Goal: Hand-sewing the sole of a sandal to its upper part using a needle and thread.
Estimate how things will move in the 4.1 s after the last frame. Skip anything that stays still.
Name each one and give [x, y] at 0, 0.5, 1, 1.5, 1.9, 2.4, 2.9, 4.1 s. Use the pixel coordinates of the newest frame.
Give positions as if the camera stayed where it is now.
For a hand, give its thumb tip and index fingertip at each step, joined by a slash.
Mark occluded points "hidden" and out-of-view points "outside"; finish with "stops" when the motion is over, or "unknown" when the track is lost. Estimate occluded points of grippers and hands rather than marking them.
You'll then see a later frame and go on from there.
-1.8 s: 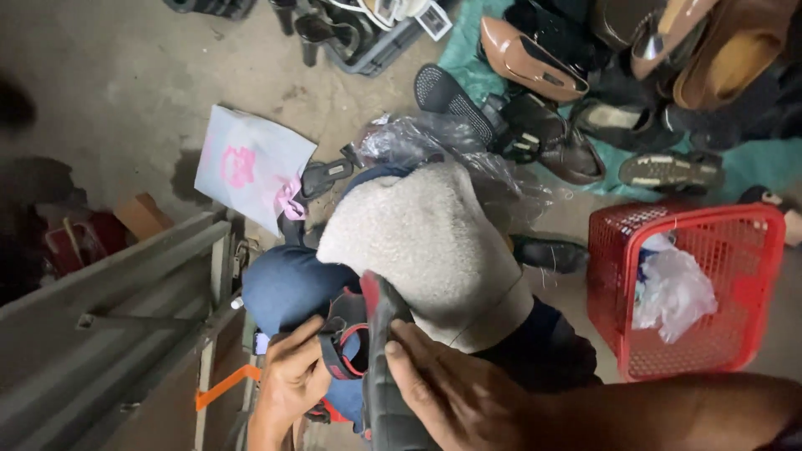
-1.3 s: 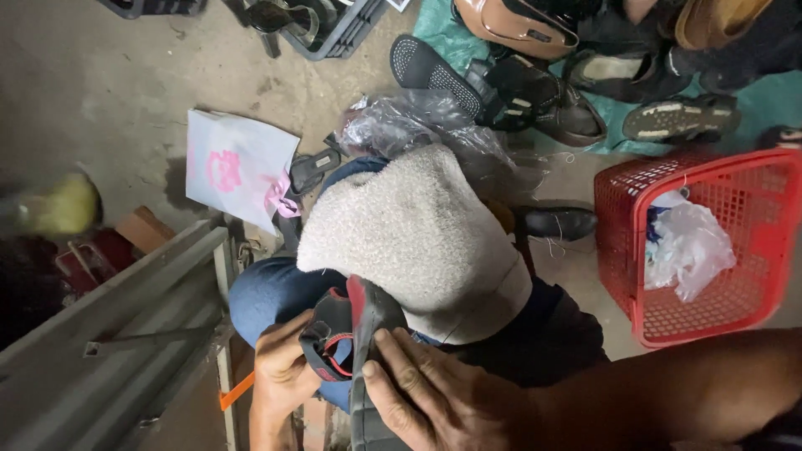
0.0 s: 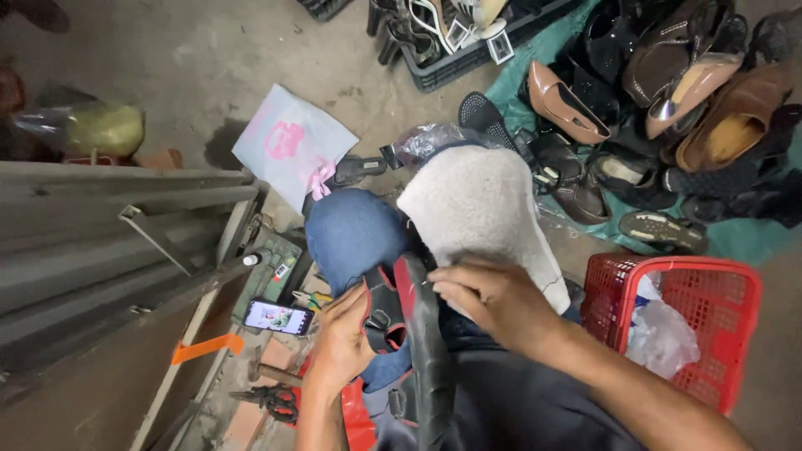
black and red sandal: [414, 345] [421, 312] [422, 307] [420, 312] [419, 317] [423, 314] [421, 303] [431, 291]
stitching awl needle: hidden hidden [421, 249] hidden hidden hidden [368, 301] [353, 291]
black sewing thread: [432, 278] [444, 251] [426, 245] hidden hidden hidden hidden [347, 272]
left hand: [371, 310]/[387, 289] [364, 308]/[372, 290] [372, 301]/[377, 287] [365, 315]/[383, 286] [360, 316]/[368, 272] [369, 307]/[372, 277] [377, 317]/[345, 304] [361, 293]/[360, 324]
right hand: [443, 286]/[431, 272] [481, 265]/[466, 268] [439, 253]/[423, 240] [490, 252]/[420, 232] [450, 241]/[394, 254] [438, 253]/[394, 255] [442, 254]/[399, 248] [497, 365]/[480, 293]

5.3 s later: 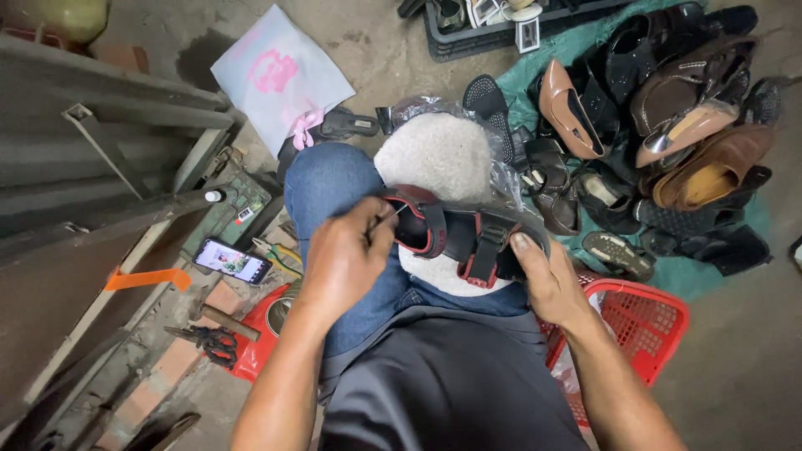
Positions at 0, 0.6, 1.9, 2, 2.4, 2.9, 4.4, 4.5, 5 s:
black and red sandal: [461, 238] [461, 235] [451, 235] [452, 234] [448, 238] [456, 238] [488, 223] [485, 222] [442, 252]
stitching awl needle: [386, 219] [401, 222] [399, 234] [399, 227] [358, 249] [401, 225] outside [140, 439] [389, 277]
black sewing thread: hidden [317, 235] [313, 238] [314, 236] [309, 239] [315, 234] hidden hidden [313, 300]
left hand: [385, 221]/[392, 217] [388, 225]/[386, 221] [397, 235]/[389, 230] [393, 231]/[393, 224] [382, 236]/[387, 236] [388, 236]/[384, 225] [130, 439]/[132, 445] [129, 436]/[123, 438] [385, 272]/[372, 236]
right hand: [510, 227]/[500, 254] [498, 232]/[498, 266] [515, 233]/[499, 258] [515, 233]/[500, 260] [508, 222]/[493, 254] [507, 238]/[500, 269] [557, 217]/[556, 211] [557, 217]/[549, 203] [493, 284]/[506, 229]

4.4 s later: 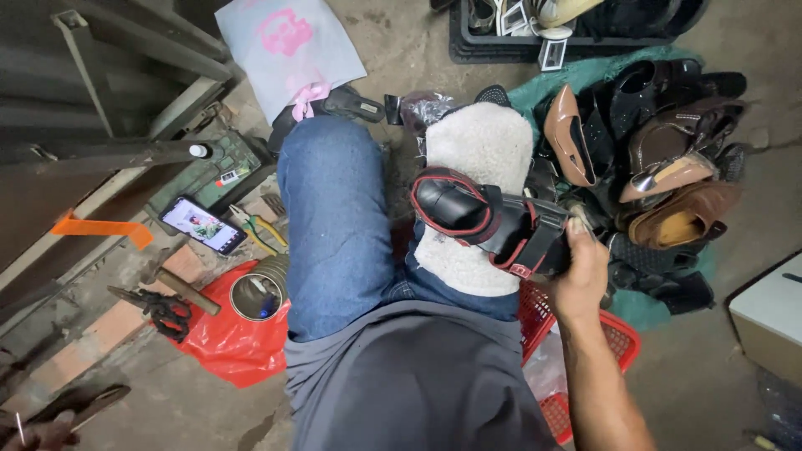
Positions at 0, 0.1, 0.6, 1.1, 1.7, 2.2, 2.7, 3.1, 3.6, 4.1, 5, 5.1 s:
black and red sandal: [495, 228] [493, 227] [463, 248] [433, 261] [443, 270] [445, 265] [429, 269] [429, 269] [449, 255] [457, 252] [477, 239] [475, 234]
stitching awl needle: [20, 428] [71, 407] [399, 265] [329, 285] [376, 248] [376, 257] [368, 259] [377, 256] [300, 257] [258, 318] [273, 307] [275, 305]
black sewing thread: hidden hidden [308, 278] hidden hidden [292, 276] [442, 272] [542, 269] [340, 229] stops
left hand: [55, 405]/[55, 413] [54, 402]/[46, 403] [395, 259]/[389, 220] [353, 269]/[360, 255] [382, 251]/[382, 253] [387, 258]/[386, 240] [364, 266]/[385, 247] [369, 263]/[392, 244] [299, 270]/[289, 244] [263, 324]/[261, 318] [268, 292]/[272, 296] [263, 304]/[269, 309]
right hand: [565, 233]/[566, 227] [568, 233]/[560, 218] [520, 286]/[529, 235] [459, 323]/[479, 256] [477, 339]/[485, 290] [477, 337]/[490, 289] [490, 291]/[505, 274] [592, 277]/[587, 303] [489, 329]/[501, 279] [512, 286]/[511, 258] [540, 274]/[535, 270] [537, 271]/[533, 270]

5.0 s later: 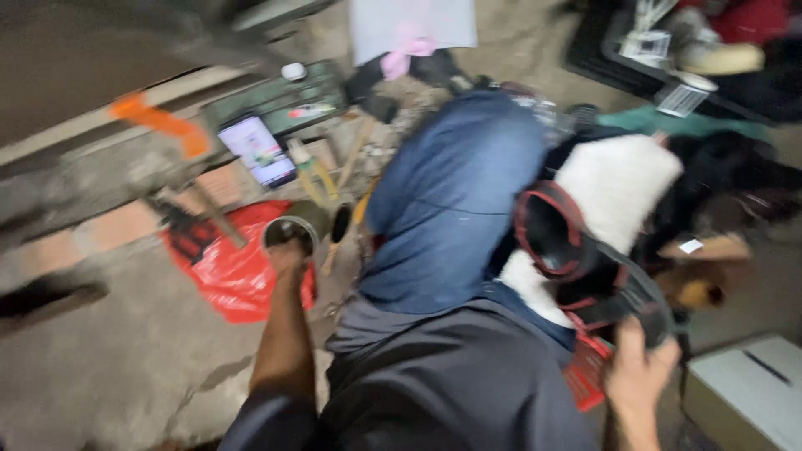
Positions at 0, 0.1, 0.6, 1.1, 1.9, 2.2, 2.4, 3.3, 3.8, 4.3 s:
black and red sandal: [589, 266] [591, 260] [637, 272] [647, 271] [649, 268] [649, 268] [647, 268] [603, 290] [616, 291] [570, 290]
stitching awl needle: [346, 266] [355, 266] [411, 269] [599, 261] [599, 260] [596, 260] [594, 260] hidden hidden [523, 252]
left hand: [300, 236]/[301, 241] [297, 248]/[300, 255] [397, 286]/[412, 268] [577, 289]/[608, 262] [583, 288]/[612, 260] [580, 289]/[612, 261] [579, 287]/[608, 258] [551, 253]/[527, 260] [588, 269]/[563, 259] [484, 252]/[504, 237]
right hand: [634, 316]/[624, 310] [633, 313]/[626, 310] [682, 291]/[669, 301] [685, 286]/[672, 277] [684, 278]/[674, 266] [685, 279]/[675, 267] [682, 283]/[670, 270] [692, 349]/[694, 302] [676, 346]/[680, 304] [670, 383]/[657, 328]

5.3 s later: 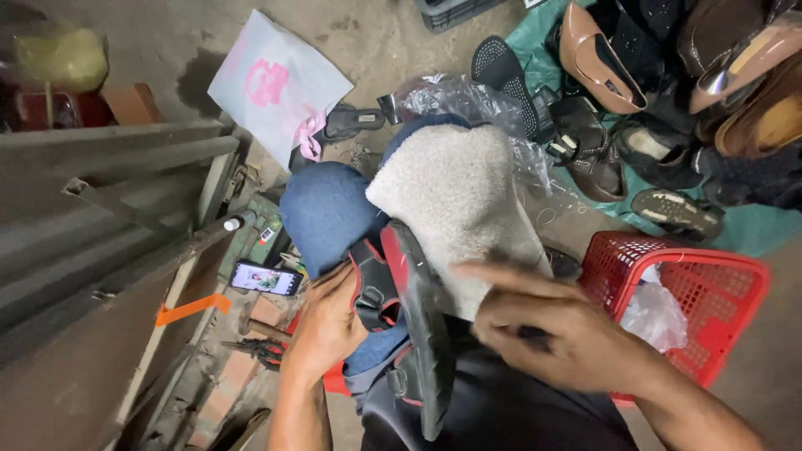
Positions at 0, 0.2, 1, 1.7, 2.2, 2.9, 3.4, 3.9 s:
black and red sandal: [407, 319] [404, 318] [409, 310] [406, 309] [401, 313] [401, 313] [437, 269] [456, 254]
stitching awl needle: [420, 263] [418, 262] hidden hidden [341, 318] [357, 310] [363, 296] [368, 272]
black sewing thread: [423, 276] [439, 274] hidden hidden [340, 279] hidden hidden hidden
left hand: [341, 312]/[367, 279] [351, 309]/[360, 293] [357, 312]/[358, 305] [379, 300]/[352, 309] [354, 320]/[322, 342] [367, 303]/[346, 331] [362, 319]/[364, 323] [360, 291]/[378, 305]
right hand: [486, 329]/[480, 327] [452, 294]/[440, 288] [473, 264]/[396, 254] [420, 251]/[394, 253] [460, 275]/[423, 254] [497, 322]/[507, 354] [527, 316]/[519, 254] [529, 260]/[506, 241]

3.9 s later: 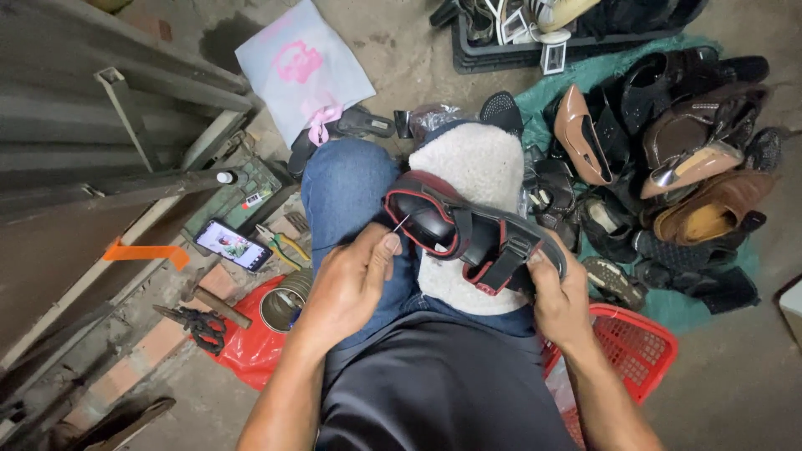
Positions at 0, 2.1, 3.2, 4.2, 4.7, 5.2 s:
black and red sandal: [470, 236] [414, 247] [496, 230] [486, 236] [447, 258] [409, 254]
stitching awl needle: [397, 227] hidden [420, 238] [417, 234] hidden hidden
black sewing thread: hidden [475, 224] [510, 210] stops
left hand: [388, 240]/[395, 260] [53, 371]/[61, 395] [402, 274]/[412, 237] [423, 254]/[435, 220] [385, 251]/[404, 234] [381, 226]/[359, 240]
right hand: [530, 253]/[513, 236] [512, 280]/[544, 214] [522, 251]/[529, 252] [514, 264]/[533, 258] [483, 291]/[500, 247] [465, 295]/[472, 239]

